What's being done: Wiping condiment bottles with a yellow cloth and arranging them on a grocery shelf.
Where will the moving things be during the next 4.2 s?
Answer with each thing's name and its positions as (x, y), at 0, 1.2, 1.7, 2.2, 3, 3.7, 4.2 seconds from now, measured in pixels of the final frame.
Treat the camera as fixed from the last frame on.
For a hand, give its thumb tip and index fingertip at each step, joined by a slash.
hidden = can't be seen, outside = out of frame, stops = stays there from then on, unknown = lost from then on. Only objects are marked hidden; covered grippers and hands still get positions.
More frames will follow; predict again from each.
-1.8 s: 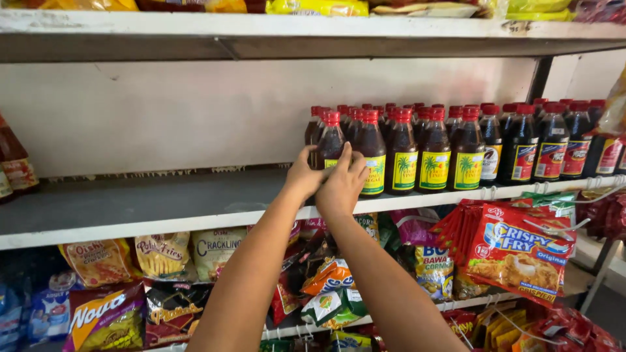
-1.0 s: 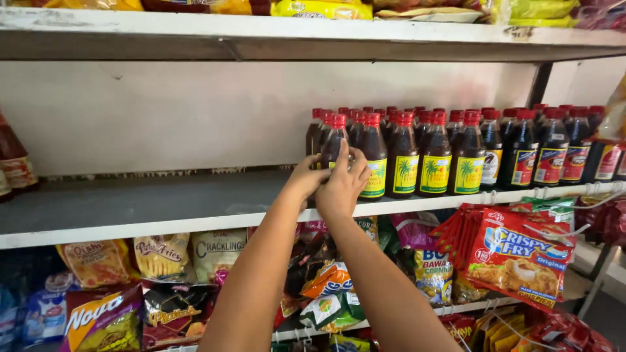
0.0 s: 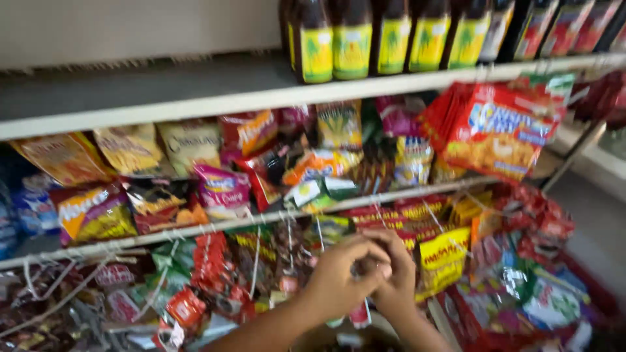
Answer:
yellow cloth: hidden outside outside outside outside outside (352, 346)
left hand: (386, 269)/(383, 260) outside outside outside outside outside outside/(346, 344)
right hand: (367, 257)/(370, 233) outside outside outside outside outside outside/(350, 339)

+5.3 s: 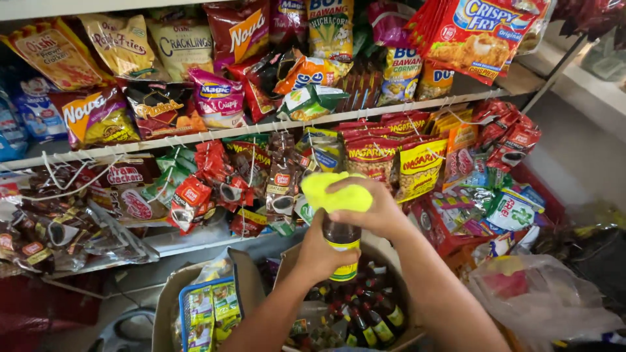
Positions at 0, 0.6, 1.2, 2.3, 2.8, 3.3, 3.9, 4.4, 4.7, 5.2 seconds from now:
yellow cloth: (335, 193) (338, 184) (350, 197) (370, 201) (366, 227) (351, 189) (354, 245) (363, 185) (369, 232) hidden
red-capped vinegar bottle with yellow label: (341, 244) (320, 198) (337, 216) (347, 236) (347, 213) (308, 202) (338, 214) (335, 224) (335, 228) (312, 168)
left hand: (360, 252)/(336, 209) (341, 215)/(314, 184) (356, 231)/(326, 190) (333, 203)/(332, 211) (349, 211)/(343, 202) (311, 184)/(311, 189) (353, 236)/(340, 181) (362, 243)/(336, 197) (352, 252)/(331, 206) (326, 191)/(310, 138)
right hand: (348, 198)/(344, 181) (321, 209)/(335, 168) (363, 189)/(348, 184) (358, 224)/(347, 218) (381, 204)/(353, 195) (326, 217)/(331, 192) (370, 207)/(344, 201) (340, 206)/(348, 175) (361, 236)/(358, 225) (334, 210)/(326, 180)

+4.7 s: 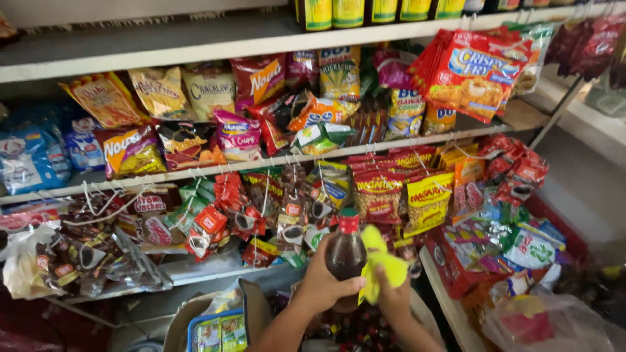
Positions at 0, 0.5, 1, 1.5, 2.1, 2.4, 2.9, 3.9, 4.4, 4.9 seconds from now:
yellow cloth: (379, 264) hidden hidden hidden hidden hidden (336, 219) (368, 351) outside outside
red-capped vinegar bottle with yellow label: (346, 259) (323, 200) outside outside outside outside hidden hidden hidden hidden
left hand: (362, 283)/(342, 236) (337, 221)/(323, 172) outside (289, 8)/outside (300, 10)/outside (285, 13)/outside (336, 157)/(335, 152) outside/(351, 340) outside outside
right hand: (372, 269)/(370, 257) (345, 241)/(337, 211) (257, 35)/outside (282, 20)/outside (291, 24)/(299, 14) (291, 22)/(293, 14) (376, 142)/(373, 138) outside outside outside/(387, 349)

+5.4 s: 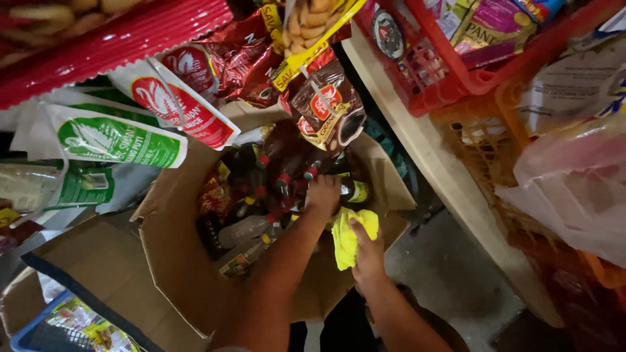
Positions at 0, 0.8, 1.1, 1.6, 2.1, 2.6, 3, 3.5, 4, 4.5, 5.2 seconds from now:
yellow cloth: (352, 235) (357, 267) outside outside hidden hidden hidden hidden hidden hidden hidden
red-capped vinegar bottle with yellow label: (350, 190) outside hidden hidden hidden hidden hidden hidden hidden hidden hidden
left hand: (332, 192)/(334, 180) (297, 344)/(269, 302) outside unknown
right hand: (352, 220)/(355, 214) (352, 226)/(354, 205) outside/(291, 325) (315, 255)/(240, 247) unknown

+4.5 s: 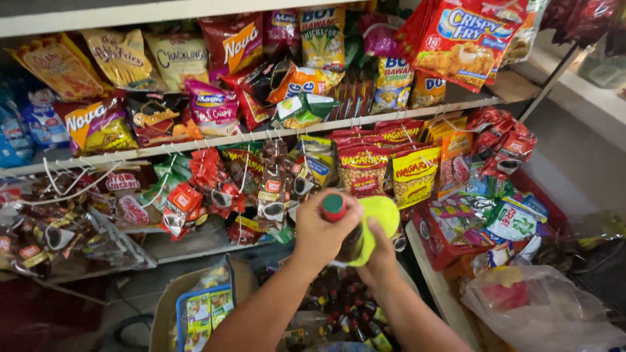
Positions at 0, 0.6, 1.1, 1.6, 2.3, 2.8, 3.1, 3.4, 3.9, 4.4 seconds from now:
yellow cloth: (377, 223) (363, 223) (365, 231) hidden hidden hidden hidden hidden hidden hidden
red-capped vinegar bottle with yellow label: (344, 233) (338, 248) (349, 254) (337, 262) outside outside outside outside outside outside
left hand: (358, 211)/(352, 206) (347, 239)/(342, 239) (351, 251)/(347, 249) (351, 242)/(345, 239) outside outside outside outside outside outside
right hand: (373, 219)/(351, 206) (356, 227)/(353, 217) (357, 247)/(346, 229) unknown

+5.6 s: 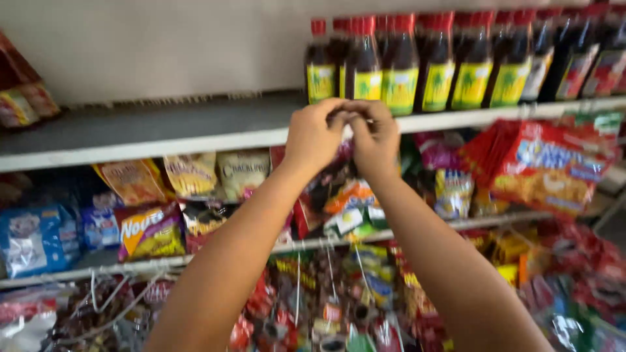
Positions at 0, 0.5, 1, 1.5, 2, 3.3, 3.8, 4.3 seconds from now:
left hand: (344, 114)/(345, 103) outside/(435, 350) outside outside outside outside outside outside
right hand: (351, 120)/(347, 111) outside outside outside outside outside outside outside

